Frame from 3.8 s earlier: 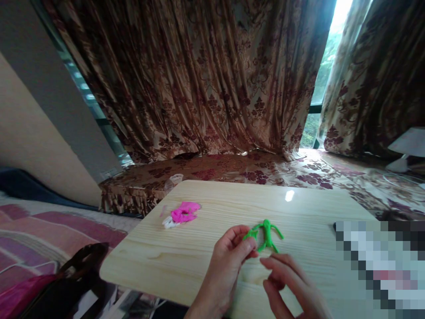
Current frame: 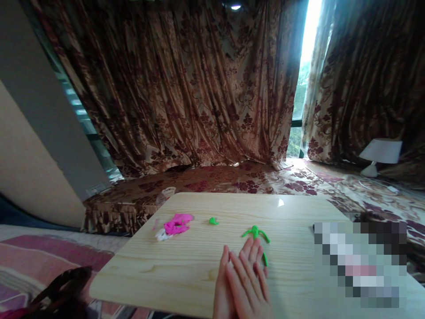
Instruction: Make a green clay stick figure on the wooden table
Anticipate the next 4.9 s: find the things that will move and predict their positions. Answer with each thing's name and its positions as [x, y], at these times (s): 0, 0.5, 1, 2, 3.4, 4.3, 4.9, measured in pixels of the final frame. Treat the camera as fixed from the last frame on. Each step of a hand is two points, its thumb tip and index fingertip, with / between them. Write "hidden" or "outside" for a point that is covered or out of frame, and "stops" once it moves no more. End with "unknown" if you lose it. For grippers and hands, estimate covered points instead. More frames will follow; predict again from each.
green clay stick figure: [256, 235] [256, 235] [256, 235] [256, 235] [256, 235] [254, 235] [246, 226]
rolled green clay strip: hidden hidden hidden [257, 281] [252, 288] [234, 251] [227, 235]
left hand: [229, 249]/[253, 239] [232, 261]/[256, 247] [240, 267]/[255, 254] [258, 282]/[254, 274] [251, 282]/[249, 285] [237, 228]/[237, 232] [244, 230]/[252, 231]
right hand: [237, 291]/[231, 262] [248, 275]/[253, 240] [241, 287]/[241, 246] [267, 290]/[260, 285] [277, 291]/[271, 274] [253, 234]/[260, 238] [251, 233]/[249, 232]

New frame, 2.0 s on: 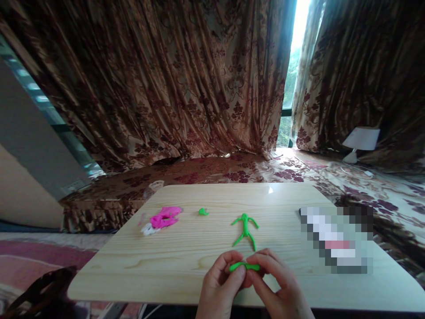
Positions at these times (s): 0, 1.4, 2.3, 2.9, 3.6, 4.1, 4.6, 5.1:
green clay stick figure: [246, 228] [246, 228] [242, 221] [231, 213] [235, 220] [239, 221] [244, 223] [235, 226]
rolled green clay strip: [244, 266] [240, 273] [224, 240] [217, 225] stops
left hand: [245, 267]/[241, 259] [238, 268]/[236, 271] [225, 217]/[226, 221] [231, 219]/[240, 219] [237, 224]/[241, 224] [239, 227]/[241, 223] [245, 230]/[248, 222] [235, 229]/[237, 223]
right hand: [253, 273]/[246, 270] [264, 273]/[258, 258] [242, 221]/[249, 225] [239, 221]/[237, 220] [249, 244]/[246, 235] [251, 239]/[249, 232] [250, 241]/[250, 239] [257, 249]/[258, 236]

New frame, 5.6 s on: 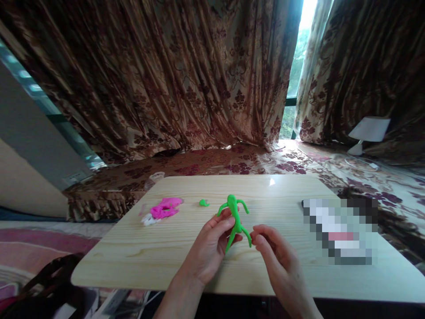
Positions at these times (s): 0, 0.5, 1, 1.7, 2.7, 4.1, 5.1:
green clay stick figure: [236, 217] [239, 217] [251, 219] [259, 216] [253, 218] [245, 226] [241, 217]
left hand: [234, 221]/[234, 212] [237, 221]/[239, 212] [249, 222]/[248, 221] [249, 235]/[249, 223] [256, 237]/[248, 224] [244, 210]/[245, 211] [234, 207]/[238, 203]
right hand: [260, 239]/[256, 232] [258, 235]/[251, 233] [258, 224]/[251, 216] [261, 218]/[254, 212] [256, 219]/[249, 213] [264, 218]/[258, 214] [254, 208]/[248, 205]

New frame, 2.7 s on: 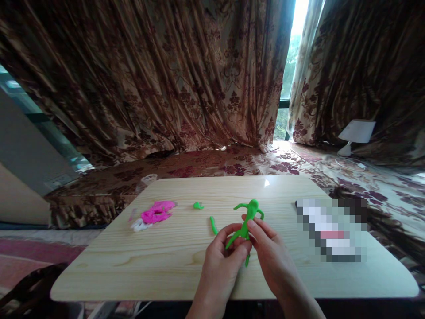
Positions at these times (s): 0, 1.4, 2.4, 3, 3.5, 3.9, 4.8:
green clay stick figure: [248, 221] [241, 229] [236, 220] stops
left hand: [251, 241]/[243, 227] [239, 214]/[240, 214] [229, 210]/[234, 205] [224, 210]/[234, 207] [226, 210]/[232, 212] [226, 212]/[231, 203] [226, 210]/[229, 208]
right hand: [251, 223]/[244, 216] [259, 220]/[253, 217] [249, 210]/[244, 208] [247, 211]/[239, 203] [245, 210]/[236, 210] [249, 210]/[240, 203] [250, 206]/[249, 204]

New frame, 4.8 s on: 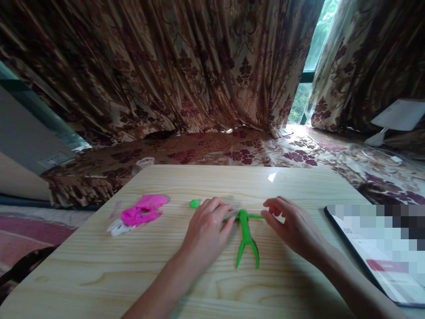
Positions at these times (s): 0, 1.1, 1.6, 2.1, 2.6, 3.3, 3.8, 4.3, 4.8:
rolled green clay strip: hidden hidden [254, 200] [254, 203] [255, 206] [249, 199] [246, 198] [216, 195] [217, 195]
left hand: [233, 221]/[237, 216] [225, 246]/[223, 253] [248, 197]/[247, 207] [247, 201]/[247, 213] [246, 203]/[246, 215] [242, 198]/[245, 209] [241, 197]/[244, 207] [223, 200]/[221, 199] [195, 204]/[202, 199]
right hand: [267, 214]/[265, 211] [277, 279]/[266, 257] [251, 202]/[244, 200] [252, 207]/[244, 201] [252, 208]/[245, 206] [252, 205]/[246, 200] [254, 202]/[249, 199] [251, 206]/[247, 198] [259, 200]/[252, 195]

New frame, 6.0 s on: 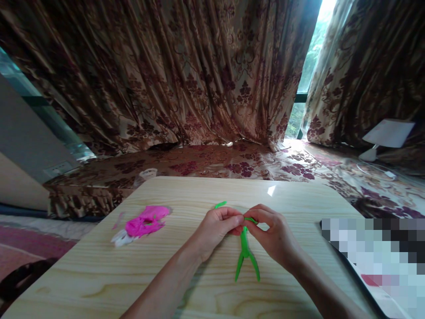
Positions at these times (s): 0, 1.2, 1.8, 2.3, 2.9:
green clay lump: [250, 219] [222, 200] [210, 208] [200, 215] [200, 215]
small green clay bit: hidden [264, 198] [258, 208] hidden hidden
left hand: [244, 218]/[245, 220] [216, 200]/[216, 196] [210, 208]/[214, 207] [257, 209]/[263, 213] [251, 208]/[254, 212]
right hand: [249, 223]/[243, 221] [271, 198]/[268, 197] [265, 205]/[257, 204] [257, 212]/[256, 208] [256, 211]/[253, 215]

